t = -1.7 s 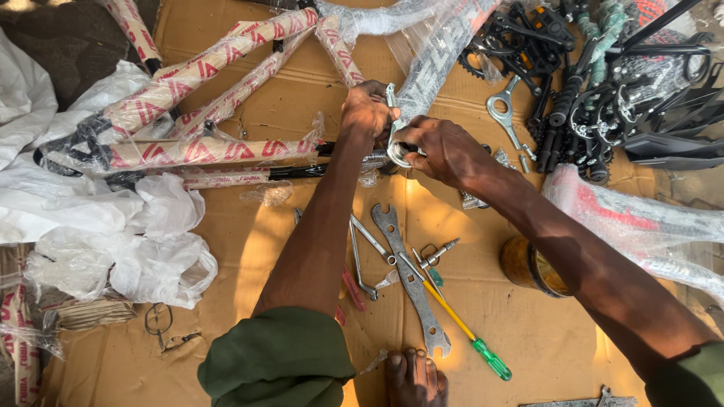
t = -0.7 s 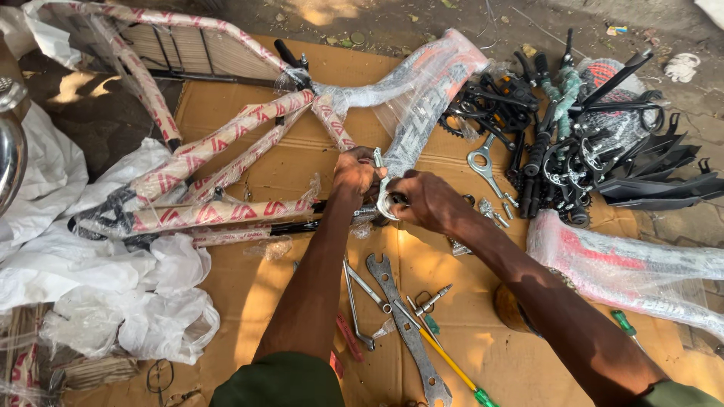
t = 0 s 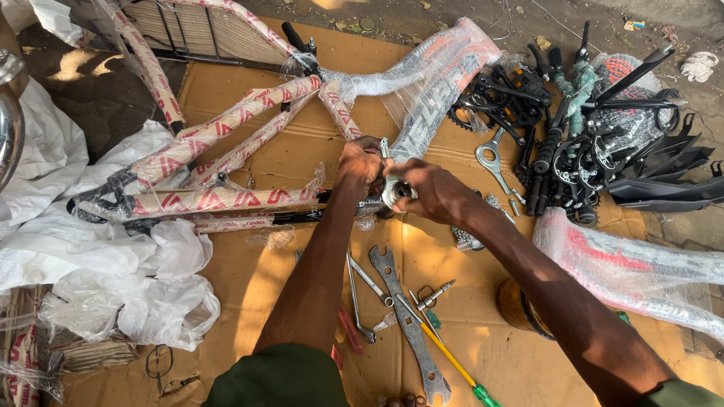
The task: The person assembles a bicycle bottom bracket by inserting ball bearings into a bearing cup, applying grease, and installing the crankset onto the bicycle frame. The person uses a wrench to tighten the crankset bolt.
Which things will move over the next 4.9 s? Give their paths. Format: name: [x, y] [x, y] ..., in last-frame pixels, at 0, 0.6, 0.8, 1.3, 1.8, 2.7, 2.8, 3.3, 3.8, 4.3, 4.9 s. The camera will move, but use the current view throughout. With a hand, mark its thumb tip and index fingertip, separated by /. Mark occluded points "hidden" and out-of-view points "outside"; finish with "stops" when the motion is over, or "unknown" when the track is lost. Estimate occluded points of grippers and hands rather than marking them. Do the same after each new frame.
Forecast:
left hand: [392, 159]/[386, 143] [394, 158]/[385, 143] [394, 159]/[385, 144] [394, 159]/[384, 144] [395, 159]/[387, 143] [394, 158]/[386, 142] [392, 159]/[384, 142] [396, 157]/[387, 141] [394, 158]/[385, 142] [395, 155]/[384, 135] [374, 145]/[379, 147]
right hand: [402, 204]/[393, 182] [405, 204]/[389, 194] [393, 198]/[404, 191] [403, 200]/[392, 185] [398, 201]/[386, 181] [400, 201]/[388, 190] [402, 203]/[385, 189] [391, 199]/[396, 181] [401, 196]/[401, 184] [400, 188]/[413, 198] [397, 194]/[402, 175]

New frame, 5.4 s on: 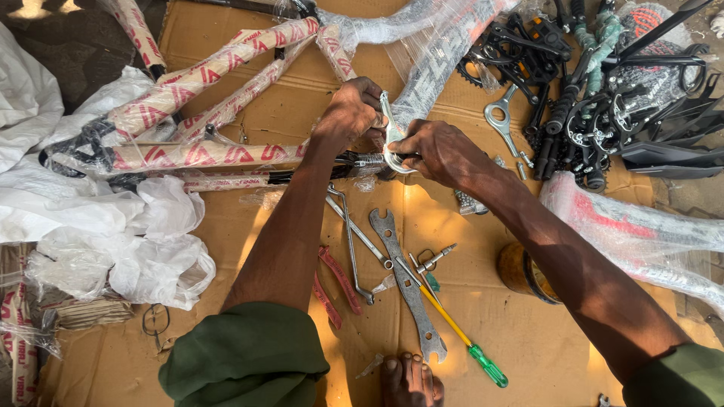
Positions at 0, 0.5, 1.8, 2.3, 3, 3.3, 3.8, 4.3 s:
silver crank arm: [393, 135] [391, 132] [391, 131] [393, 132] [391, 133] [389, 131] [384, 129] [409, 162]
wrapped bicycle frame with red lettering: [277, 81] [277, 81] [277, 81] [277, 81] [277, 81] [277, 81] [277, 81] [276, 122]
left hand: [386, 119]/[384, 95] [388, 112]/[388, 90] [384, 109]/[388, 89] [380, 90]/[389, 96] [381, 97]/[389, 100] [383, 112]/[388, 105] [387, 113]/[386, 105] [402, 156]/[378, 128]
right hand: [404, 164]/[391, 152] [398, 153]/[401, 146] [398, 163]/[390, 142] [406, 150]/[403, 153] [393, 159]/[395, 148] [390, 164]/[402, 144] [394, 173]/[381, 150] [633, 319]/[628, 300]

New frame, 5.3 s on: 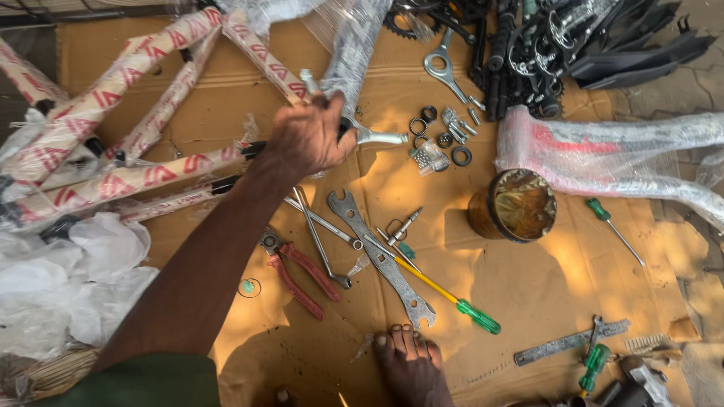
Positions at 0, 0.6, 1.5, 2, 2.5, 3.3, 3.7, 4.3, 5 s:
silver crank arm: [373, 136] [378, 131] [377, 145] [380, 138] [379, 141] [379, 141] [379, 141] [383, 149] [377, 141]
dark dotted cloth: hidden [511, 357] [318, 332] [336, 288] [343, 163] [279, 263] [277, 280] stops
black double-ended wrench: outside outside outside outside outside outside outside outside [545, 391]
wrapped bicycle frame with red lettering: [187, 81] [191, 82] [192, 81] [194, 85] [285, 114] [285, 114] [285, 114] [224, 115] [154, 115]
left hand: [354, 131]/[332, 98] [362, 124]/[331, 125] [356, 132]/[353, 125] [365, 121]/[328, 116] [326, 142]/[335, 144] [305, 243]/[279, 220] [274, 127]/[264, 121] [320, 129]/[313, 116] [360, 128]/[337, 107]
right hand: [386, 347]/[389, 336] [430, 321]/[436, 298] [316, 290]/[339, 292] [365, 234]/[354, 237] [321, 227]/[324, 211] outside/[604, 396] [606, 403]/outside outside [389, 361]/[388, 342]

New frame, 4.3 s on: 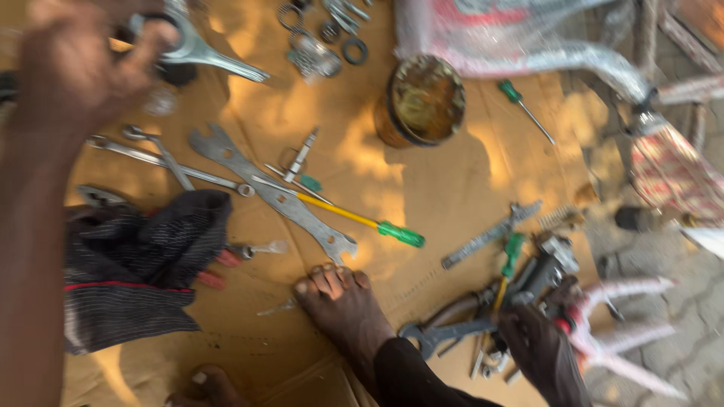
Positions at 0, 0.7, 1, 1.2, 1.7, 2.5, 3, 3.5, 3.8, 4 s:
silver crank arm: [206, 53] [209, 43] [224, 27] [218, 29] [213, 28] [154, 40] stops
black double-ended wrench: [452, 331] [463, 295] [473, 260] [400, 226] [320, 203] [304, 96] outside [289, 90] outside outside
left hand: [159, 43]/[142, 24] [224, 35]/[182, 7] [209, 24]/[182, 15] [211, 38]/[171, 21] [224, 40]/[180, 20] [196, 7]/[195, 15] outside/[178, 9] outside [162, 126]/[102, 96] [162, 124]/[106, 97]
right hand: [506, 320]/[511, 316] [331, 292]/[326, 274] [462, 249]/[461, 236] [420, 207]/[413, 198] [333, 160]/[322, 156] [298, 86]/[297, 77] outside/[271, 4] [289, 78]/[300, 93] [286, 40]/[289, 38] outside

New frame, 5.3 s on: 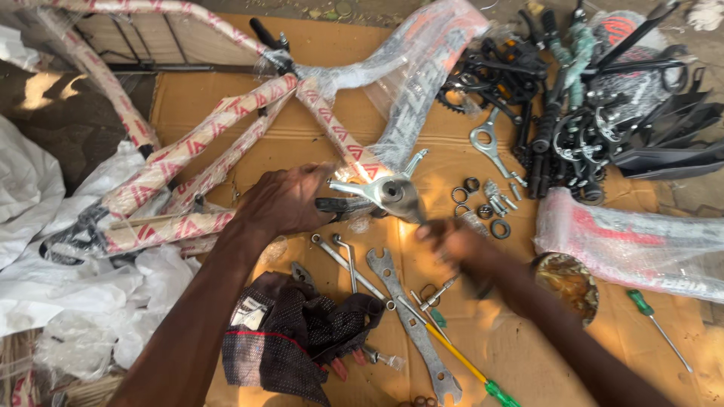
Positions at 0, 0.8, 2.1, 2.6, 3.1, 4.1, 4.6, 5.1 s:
black double-ended wrench: [441, 240] [392, 150] [405, 141] [433, 176] [450, 201] [443, 160] [408, 275] [450, 198]
left hand: [335, 218]/[329, 164] [337, 220]/[321, 197] [318, 218]/[332, 162] [317, 210]/[331, 157] [306, 210]/[339, 154] [306, 213]/[332, 151] [306, 210]/[335, 152] [305, 218]/[336, 156]
right hand: [416, 231]/[411, 235] [415, 179]/[405, 179] [402, 156]/[399, 153] [418, 206]/[402, 201] [442, 205]/[454, 216] [430, 170]/[437, 168] [402, 239]/[401, 250] [433, 205]/[438, 210]

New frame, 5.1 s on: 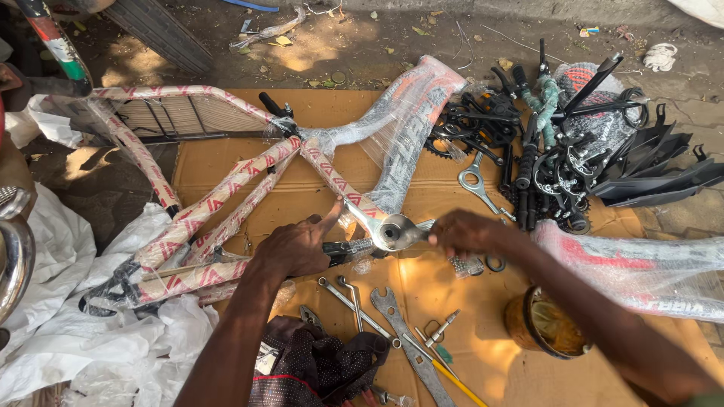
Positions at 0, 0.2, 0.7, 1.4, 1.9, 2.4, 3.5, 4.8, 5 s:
black double-ended wrench: [447, 235] [453, 212] [319, 175] [453, 294] [447, 212] [315, 199] [447, 216] [462, 211] [467, 223]
left hand: [311, 262]/[338, 203] [314, 260]/[341, 199] [318, 264]/[334, 216] [315, 257]/[341, 200] [313, 260]/[339, 200] [323, 229]/[314, 246] [325, 236]/[333, 210] [316, 259]/[336, 200] [315, 261]/[335, 207]
right hand: [432, 242]/[438, 247] [433, 223]/[439, 226] [315, 189]/[299, 173] [428, 267]/[432, 278] [426, 222]/[432, 222] [355, 200]/[307, 202] [427, 228]/[430, 223] [447, 212]/[447, 210] [446, 226]/[455, 233]

